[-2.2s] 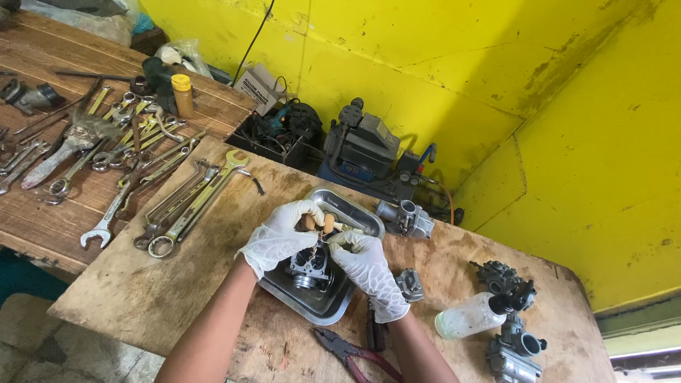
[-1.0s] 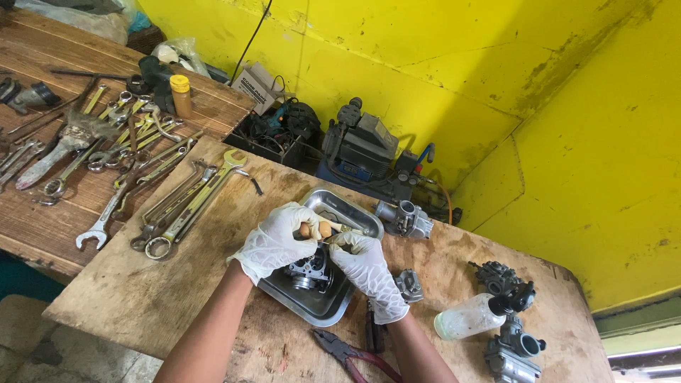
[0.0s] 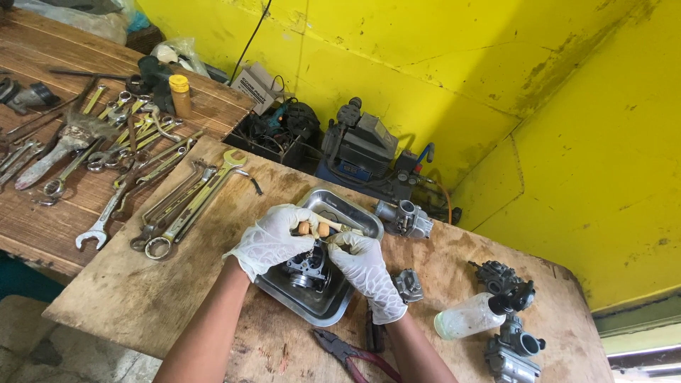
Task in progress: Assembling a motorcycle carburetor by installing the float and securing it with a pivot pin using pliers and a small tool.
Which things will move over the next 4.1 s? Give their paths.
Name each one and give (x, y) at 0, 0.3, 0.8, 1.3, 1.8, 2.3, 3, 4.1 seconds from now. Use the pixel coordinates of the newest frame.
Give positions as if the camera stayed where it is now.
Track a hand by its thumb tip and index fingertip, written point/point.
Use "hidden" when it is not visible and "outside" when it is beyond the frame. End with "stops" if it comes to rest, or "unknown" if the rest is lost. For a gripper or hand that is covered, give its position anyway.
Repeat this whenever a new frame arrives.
tan twin carburetor float: (314, 229) (315, 227) (315, 228) (315, 229) (319, 230) (324, 234) stops
left hand: (309, 241)/(313, 235) (310, 240)/(314, 233) (311, 241)/(313, 237) (313, 240)/(315, 236) (319, 243)/(321, 236) (321, 256)/(322, 235) (327, 265)/(331, 214) (331, 269)/(336, 214)
right hand: (328, 247)/(329, 243) (327, 247)/(327, 243) (326, 248)/(328, 247) (325, 248)/(326, 248) (318, 245)/(321, 229) (325, 240)/(328, 221) (321, 242)/(328, 227) (328, 247)/(331, 232)

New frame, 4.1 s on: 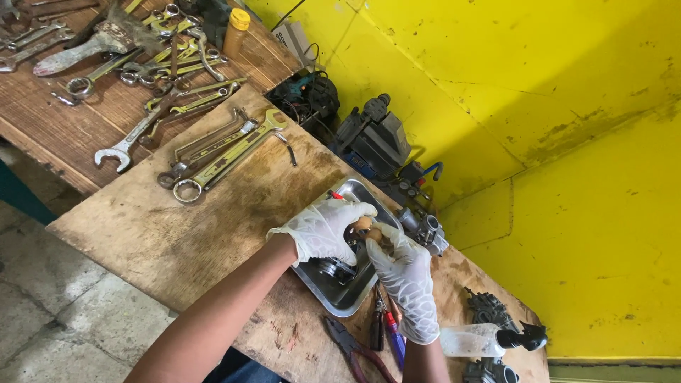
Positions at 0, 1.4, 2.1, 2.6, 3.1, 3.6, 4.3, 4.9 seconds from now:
tan twin carburetor float: (367, 229) (366, 224) (366, 225) (362, 232) (358, 245) stops
open metal carburetor body: (338, 266) (338, 266) (339, 264) (349, 248) (353, 253) (351, 256) (354, 254) (351, 259)
left hand: (363, 265)/(377, 212) (360, 262)/(373, 213) (362, 260)/(364, 227) (359, 269)/(377, 216) (355, 275)/(377, 227) (354, 280)/(380, 228) (368, 270)/(383, 237) (360, 261)/(373, 239)
right hand: (365, 242)/(373, 230) (364, 236)/(372, 221) (366, 239)/(373, 229) (372, 249)/(368, 242) (364, 258)/(375, 256) (359, 257)/(367, 252) (361, 265)/(369, 251) (372, 260)/(383, 246)

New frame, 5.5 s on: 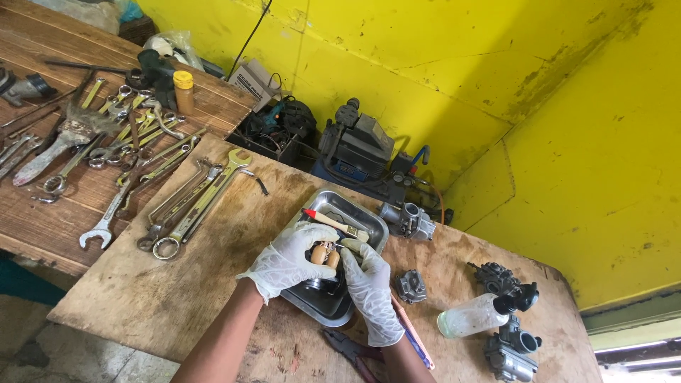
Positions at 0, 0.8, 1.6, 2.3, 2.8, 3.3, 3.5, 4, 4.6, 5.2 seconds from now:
left hand: (335, 269)/(338, 240) (330, 272)/(334, 239) (333, 277)/(335, 236) (344, 280)/(341, 233) (345, 280)/(341, 232) (334, 280)/(340, 231) (334, 281)/(336, 236) (334, 281)/(336, 244) (331, 287)/(334, 241) (332, 290)/(335, 243)
right hand: (343, 251)/(343, 243) (338, 250)/(336, 242) (340, 248)/(338, 240) (325, 243)/(323, 244) (319, 241)/(322, 240) (344, 242)/(337, 238) (344, 249)/(341, 246) (342, 252)/(339, 248) (340, 251)/(337, 247) (339, 255)/(335, 254)

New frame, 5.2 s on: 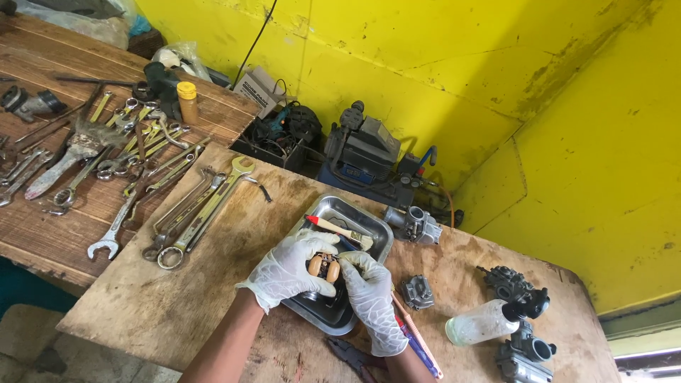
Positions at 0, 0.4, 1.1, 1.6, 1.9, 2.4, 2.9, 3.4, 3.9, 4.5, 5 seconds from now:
left hand: (335, 298)/(337, 250) (336, 296)/(338, 243) (340, 299)/(340, 244) (336, 299)/(338, 246) (341, 299)/(343, 234) (338, 303)/(342, 244) (339, 303)/(344, 237) (328, 293)/(342, 238) stops
right hand: (342, 262)/(337, 260) (345, 265)/(340, 260) (333, 260)/(333, 252) (331, 259)/(328, 243) (334, 264)/(318, 247) (338, 272)/(327, 251) (334, 273)/(327, 253) (339, 270)/(337, 254) (337, 269)/(335, 259) (331, 269)/(332, 262) (329, 285)/(336, 255)

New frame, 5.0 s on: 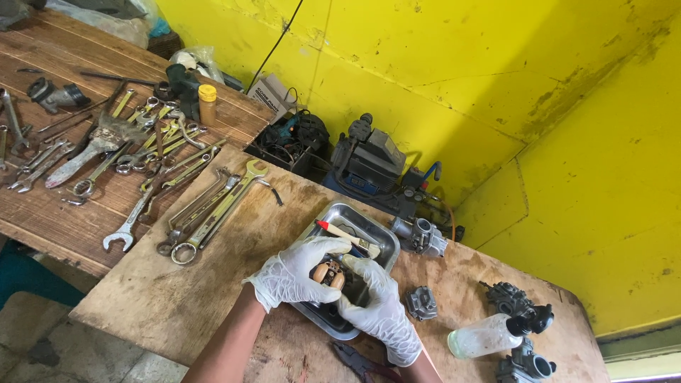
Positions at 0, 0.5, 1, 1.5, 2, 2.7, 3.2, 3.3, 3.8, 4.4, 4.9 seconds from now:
red-handled pliers: (361, 363) (361, 363) (361, 363) (361, 363) (361, 363) (361, 363) (361, 363) (370, 352) (406, 312) (379, 276) (377, 275)
left hand: (338, 291)/(350, 246) (328, 268)/(350, 244) (329, 270)/(348, 243) (327, 276)/(350, 242) (328, 276)/(347, 242) (325, 276)/(347, 244) (332, 279)/(346, 246) (330, 276)/(347, 246) (323, 274)/(347, 246) stops
right hand: (339, 289)/(348, 261) (338, 293)/(348, 268) (341, 279)/(341, 266) (340, 282)/(342, 266) (345, 269)/(343, 265) (385, 324)/(386, 317) unknown

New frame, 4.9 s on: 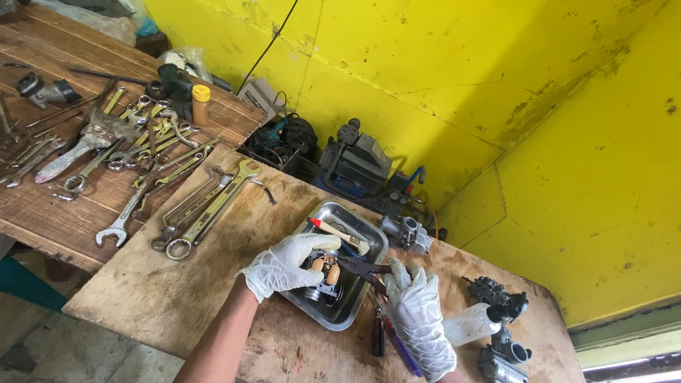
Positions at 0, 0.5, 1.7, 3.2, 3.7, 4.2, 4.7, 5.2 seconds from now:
red-handled pliers: (367, 270) (367, 271) (366, 273) (387, 297) (364, 324) (329, 364) stops
right hand: (390, 280)/(392, 275) (389, 278)/(402, 260) (390, 288)/(390, 277) (398, 327)/(394, 306) unknown

